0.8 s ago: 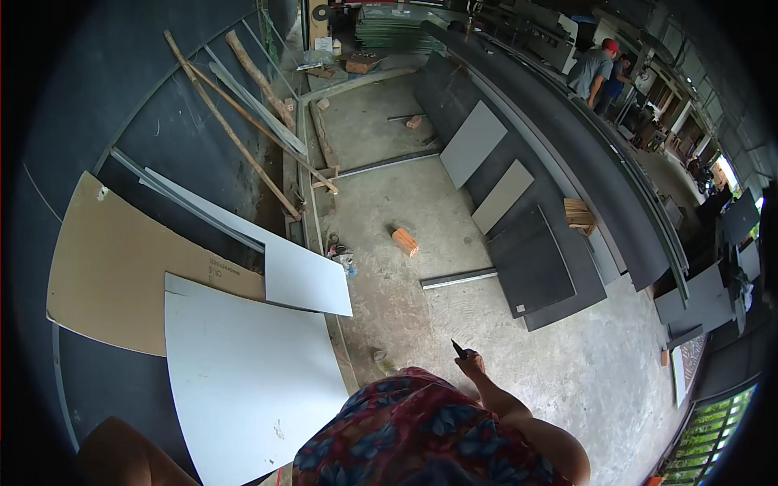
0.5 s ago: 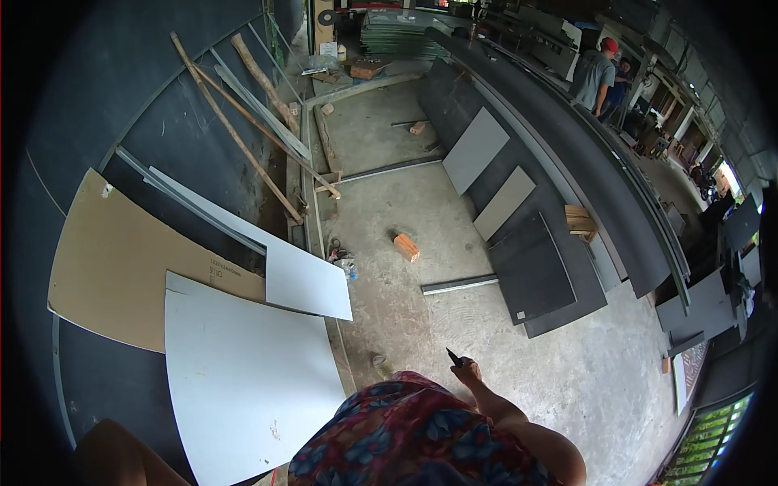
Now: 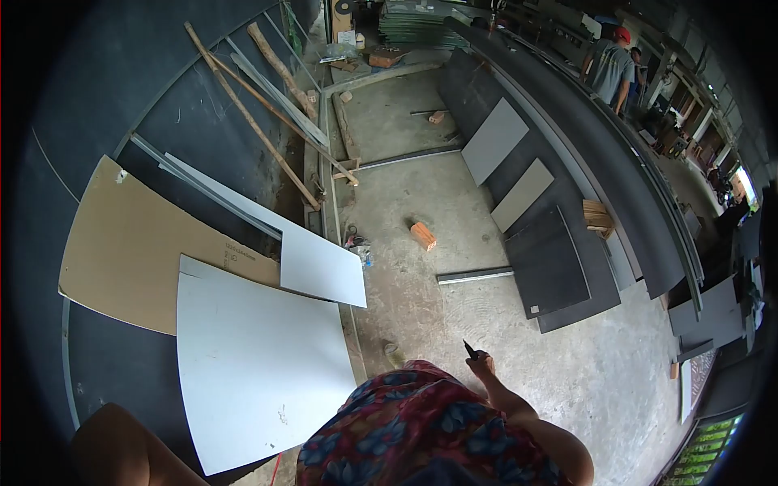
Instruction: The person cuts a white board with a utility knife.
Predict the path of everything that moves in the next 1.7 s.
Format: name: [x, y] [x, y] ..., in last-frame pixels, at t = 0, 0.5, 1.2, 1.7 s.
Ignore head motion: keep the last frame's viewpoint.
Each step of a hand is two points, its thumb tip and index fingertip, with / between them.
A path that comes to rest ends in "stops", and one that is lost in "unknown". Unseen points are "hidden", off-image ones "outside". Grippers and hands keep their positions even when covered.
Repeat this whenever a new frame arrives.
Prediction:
black utility knife: [470, 351] [474, 354] [473, 359] [471, 334]
right hand: [464, 360]/[471, 356] [468, 364]/[475, 359] [470, 369]/[475, 364] [471, 343]/[474, 341]

